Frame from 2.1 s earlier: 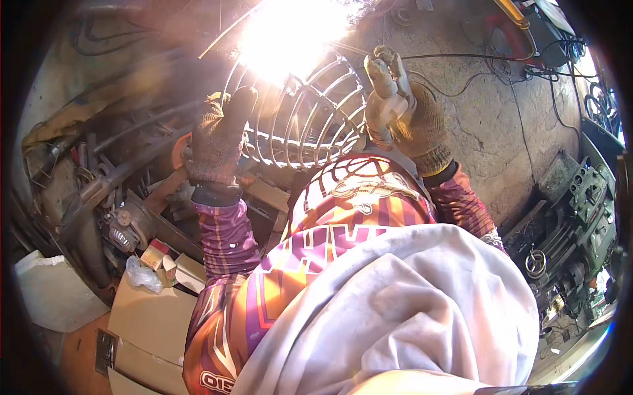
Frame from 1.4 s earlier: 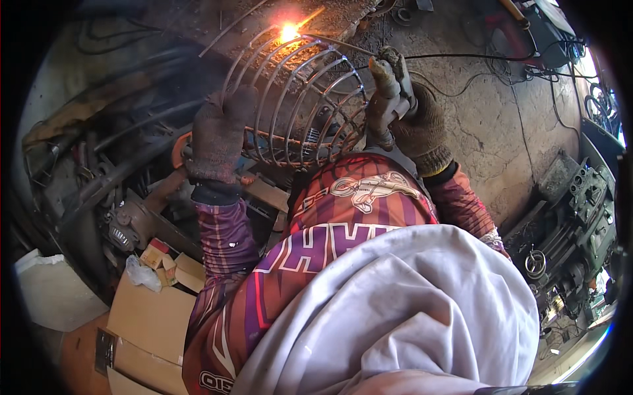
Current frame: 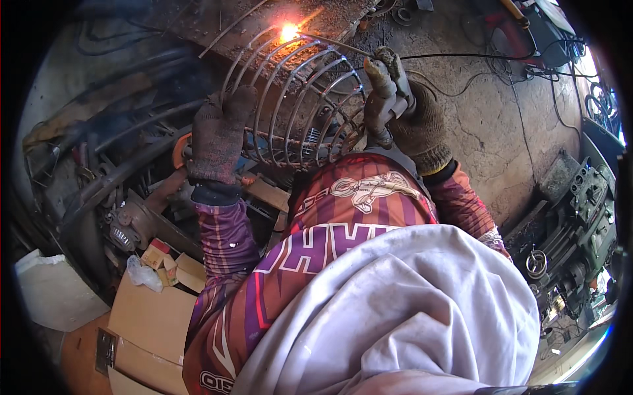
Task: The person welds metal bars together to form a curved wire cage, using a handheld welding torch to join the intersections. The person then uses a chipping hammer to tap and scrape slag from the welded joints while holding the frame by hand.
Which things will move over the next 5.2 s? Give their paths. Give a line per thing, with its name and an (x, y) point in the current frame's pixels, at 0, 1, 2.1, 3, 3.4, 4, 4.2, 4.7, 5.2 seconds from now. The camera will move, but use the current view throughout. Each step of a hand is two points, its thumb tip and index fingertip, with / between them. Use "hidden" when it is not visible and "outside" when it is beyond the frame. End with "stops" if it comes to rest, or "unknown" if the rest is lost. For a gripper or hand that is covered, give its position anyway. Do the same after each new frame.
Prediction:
curved wire cage: (297, 101) (299, 107) (299, 104) (300, 102) (295, 99) (288, 95) (295, 96) (282, 100) (253, 95)
welding electrode holder with rod: (386, 93) (383, 92) (383, 91) (386, 89) (411, 91) (443, 96) (454, 97) (476, 94) (568, 94)
left hand: (251, 93)/(243, 100) (250, 95)/(240, 103) (251, 87)/(246, 107) (253, 92)/(247, 101) (249, 91)/(246, 101) (249, 117)/(234, 126) (224, 132)/(209, 143) (191, 155)/(207, 161) (177, 148)/(185, 147)
right hand: (382, 115)/(394, 81) (380, 117)/(391, 80) (377, 116)/(397, 78) (383, 114)/(398, 82) (384, 114)/(397, 83) (421, 112)/(438, 95) (435, 111)/(448, 98) (455, 108)/(469, 94) (564, 102)/(562, 84)

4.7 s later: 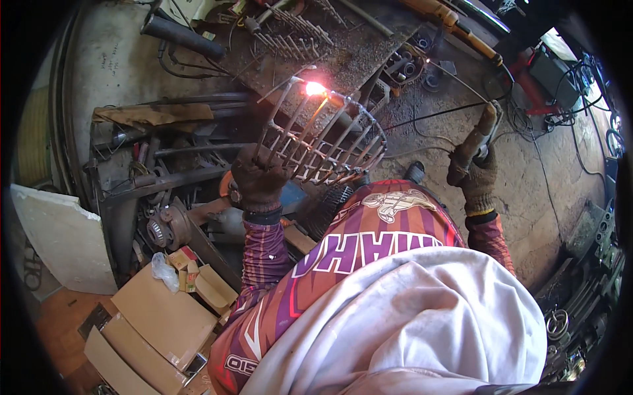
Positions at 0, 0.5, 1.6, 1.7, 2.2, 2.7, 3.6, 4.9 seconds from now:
curved wire cage: (322, 133) (303, 134) (296, 133) (296, 135) (298, 116) (296, 144) (262, 190) (304, 148)
welding electrode holder with rod: (478, 138) (550, 113) outside outside outside outside hidden hidden
left hand: (254, 157)/(265, 165) (239, 160)/(246, 160) (256, 187)/(257, 177) (260, 185)/(260, 176) (274, 161)/(255, 162) (273, 186)/(264, 183) (255, 214)/(250, 216) (279, 172)/(276, 177)
right hand: (460, 152)/(472, 140) (546, 121)/(545, 106) outside outside outside outside (437, 26)/(434, 10) (399, 107)/(401, 87)

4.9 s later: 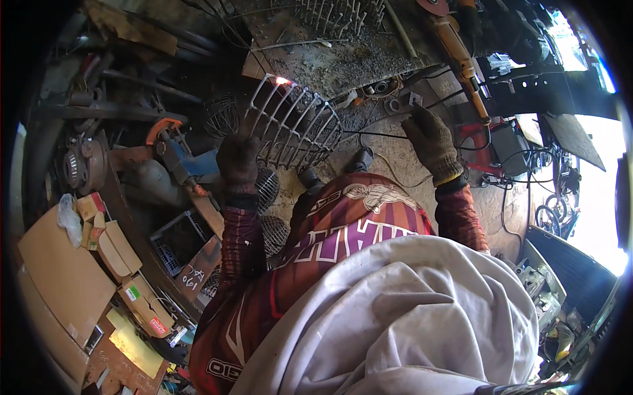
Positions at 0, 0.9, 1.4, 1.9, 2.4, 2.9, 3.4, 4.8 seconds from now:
curved wire cage: (292, 122) (270, 132) (272, 134) (281, 130) (298, 125) (300, 125) (277, 124) (290, 130)
metal chipping hammer: (446, 38) (446, 38) (446, 38) (446, 38) (446, 38) (474, 6) (459, 59) (351, 108)
left hand: (257, 139)/(245, 143) (234, 151)/(231, 148) (237, 151)/(232, 150) (250, 150)/(243, 157) (262, 144)/(259, 156) (270, 143)/(264, 151) (252, 146)/(242, 143) (270, 155)/(263, 150)
right hand: (407, 125)/(413, 108) (384, 52)/(394, 40) (397, 46)/(409, 38) (464, 38)/(468, 35) (453, 49)/(452, 47) (476, 31)/(471, 27) (443, 95)/(434, 80) (360, 139)/(361, 114)

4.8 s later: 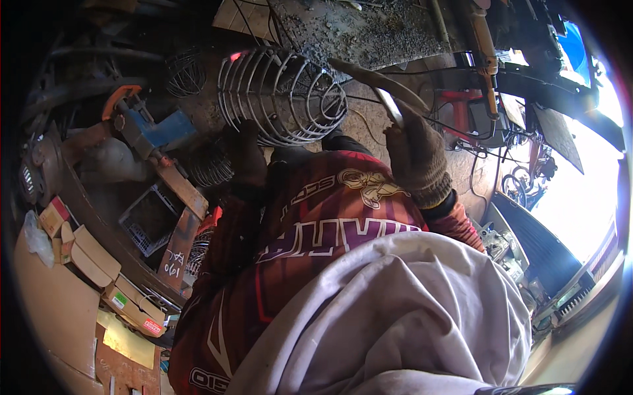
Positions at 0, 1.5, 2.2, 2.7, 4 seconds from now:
curved wire cage: (281, 96) (281, 103) (278, 108) stops
metal chipping hammer: (386, 97) (371, 97) (370, 94) (385, 99) (430, 77)
left hand: (257, 127)/(247, 119) (257, 146)/(252, 132) (259, 154)/(247, 140) (259, 153)/(246, 138) (253, 151)/(249, 136)
right hand: (389, 133)/(393, 103) (379, 132)/(380, 108) (375, 130)/(377, 104) (382, 131)/(381, 106) (419, 123)/(414, 103)

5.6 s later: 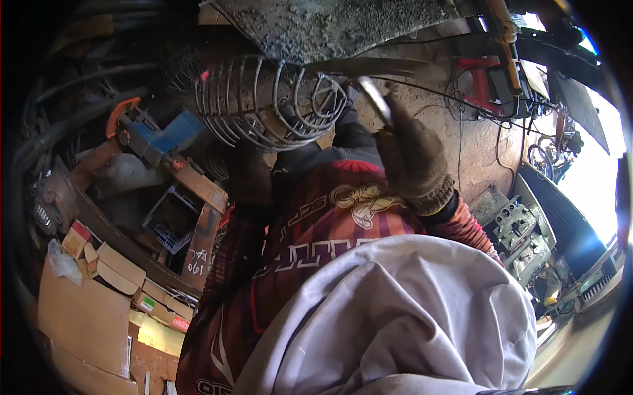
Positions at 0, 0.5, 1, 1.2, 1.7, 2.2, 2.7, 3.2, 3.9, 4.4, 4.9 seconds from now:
curved wire cage: hidden (267, 102) (268, 103) (268, 104) (268, 103) (264, 103) (221, 105) (218, 102) (246, 91) (261, 86) (263, 85)
metal chipping hammer: (368, 84) (392, 97) (390, 99) (396, 102) (381, 94) (425, 67) (417, 70) (413, 70) (389, 75) (381, 86) (385, 85)
right hand: (383, 134)/(388, 92) (391, 139)/(397, 100) (393, 141)/(398, 105) (389, 143)/(394, 105) (389, 138)/(394, 100) (416, 119)/(419, 96) (410, 115)/(409, 97) (406, 117)/(406, 96) (400, 120)/(404, 91) (384, 126)/(388, 90) (389, 129)/(394, 94)

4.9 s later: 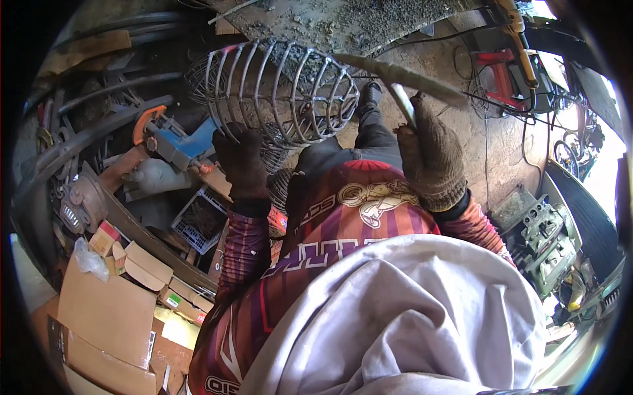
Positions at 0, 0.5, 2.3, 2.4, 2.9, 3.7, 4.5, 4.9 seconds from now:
curved wire cage: (281, 94) (282, 93) (288, 93) (289, 93) (294, 96) stops
metal chipping hammer: (395, 88) (384, 80) (383, 69) (387, 60) (366, 66) (403, 75) (367, 70) (393, 80)
left hand: (258, 128)/(240, 128) (257, 126)/(240, 129) (266, 132)/(248, 132) (262, 134)/(250, 130) (274, 132)/(256, 135) stops
right hand: (403, 131)/(404, 96) (397, 124)/(399, 89) (400, 117)/(402, 82) (400, 116)/(402, 79) (395, 116)/(397, 79) (406, 122)/(410, 89) (403, 122)/(402, 83) (403, 126)/(404, 91)

